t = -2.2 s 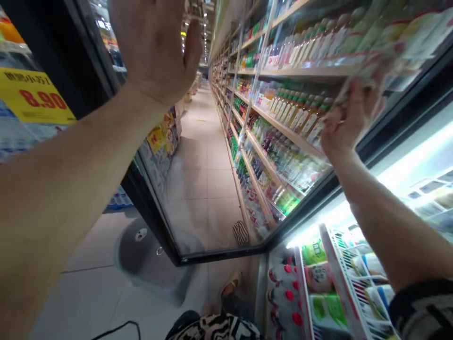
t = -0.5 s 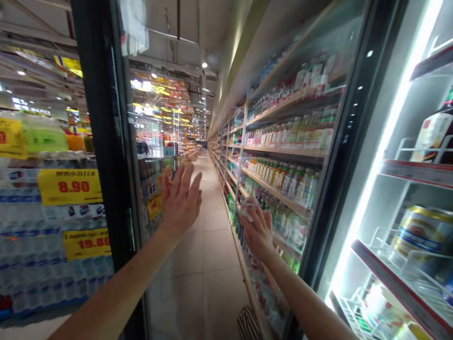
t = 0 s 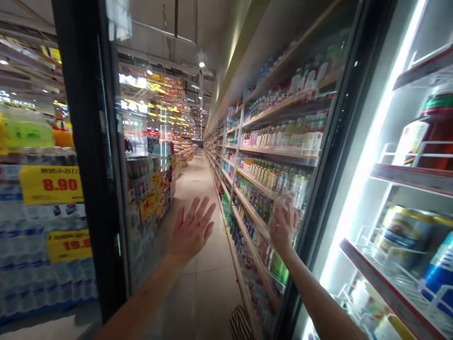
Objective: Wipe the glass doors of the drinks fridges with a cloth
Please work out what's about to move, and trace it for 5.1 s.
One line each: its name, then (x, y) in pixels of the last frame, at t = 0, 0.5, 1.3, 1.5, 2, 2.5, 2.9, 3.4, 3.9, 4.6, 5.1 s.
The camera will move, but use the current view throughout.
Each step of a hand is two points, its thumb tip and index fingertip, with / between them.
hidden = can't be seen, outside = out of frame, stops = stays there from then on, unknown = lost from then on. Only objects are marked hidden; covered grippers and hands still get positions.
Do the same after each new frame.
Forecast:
small pale cleaning cloth: (285, 205) (306, 199) (250, 157) (216, 130) (166, 110) (173, 98) (211, 57) (247, 54) (290, 86) (317, 109) (322, 120)
left hand: (211, 221)/(217, 204) (209, 220)/(213, 203) (199, 223)/(206, 208) (156, 210)/(152, 189) (138, 215)/(132, 193) (148, 182)/(132, 153) (161, 146)/(150, 116) (177, 103)/(165, 69) (199, 84)/(194, 48) (203, 97)/(201, 64) (201, 103)/(199, 68)
right hand: (273, 218)/(274, 204) (292, 209)/(296, 195) (241, 177)/(236, 161) (216, 163)/(205, 144) (176, 150)/(154, 131) (185, 129)/(165, 110) (204, 93)/(192, 64) (238, 85)/(232, 58) (276, 104)/(279, 82) (303, 118)/(312, 99) (302, 126)/(314, 104)

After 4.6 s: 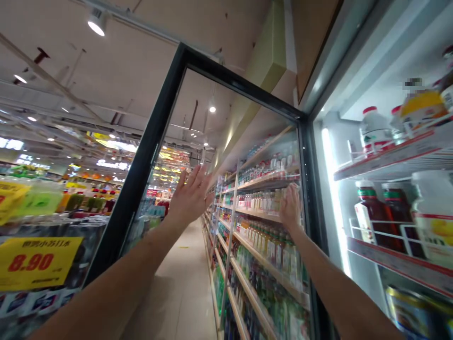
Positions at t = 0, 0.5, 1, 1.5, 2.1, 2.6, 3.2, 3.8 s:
small pale cleaning cloth: (292, 193) (297, 202) (283, 194) (273, 197) (232, 208) (231, 198) (221, 181) (198, 166)
right hand: (283, 199)/(286, 186) (284, 205)/(288, 190) (272, 203)/(276, 187) (264, 207)/(269, 191) (236, 226)/(230, 209) (228, 216)/(231, 196) (255, 208)/(260, 192) (255, 208)/(258, 194)

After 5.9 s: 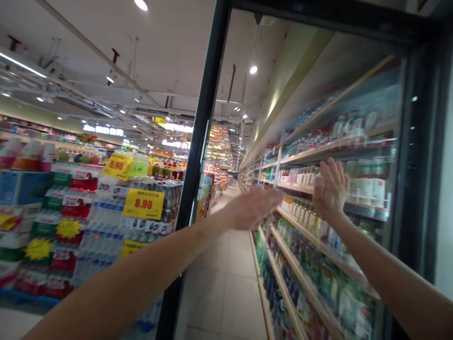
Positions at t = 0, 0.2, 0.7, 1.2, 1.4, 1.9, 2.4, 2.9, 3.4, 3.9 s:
small pale cleaning cloth: (265, 205) (230, 165) (241, 179) (247, 196) (250, 226) (235, 177) (267, 221) (267, 236) (252, 196) (269, 197)
left hand: (265, 215)/(276, 200) (238, 175)/(236, 155) (244, 194)/(244, 172) (249, 216)/(254, 198) (246, 229)/(259, 215) (244, 205)/(250, 186) (265, 230)/(277, 215) (262, 243)/(280, 232) (254, 215)/(266, 201) (276, 221)/(285, 205)

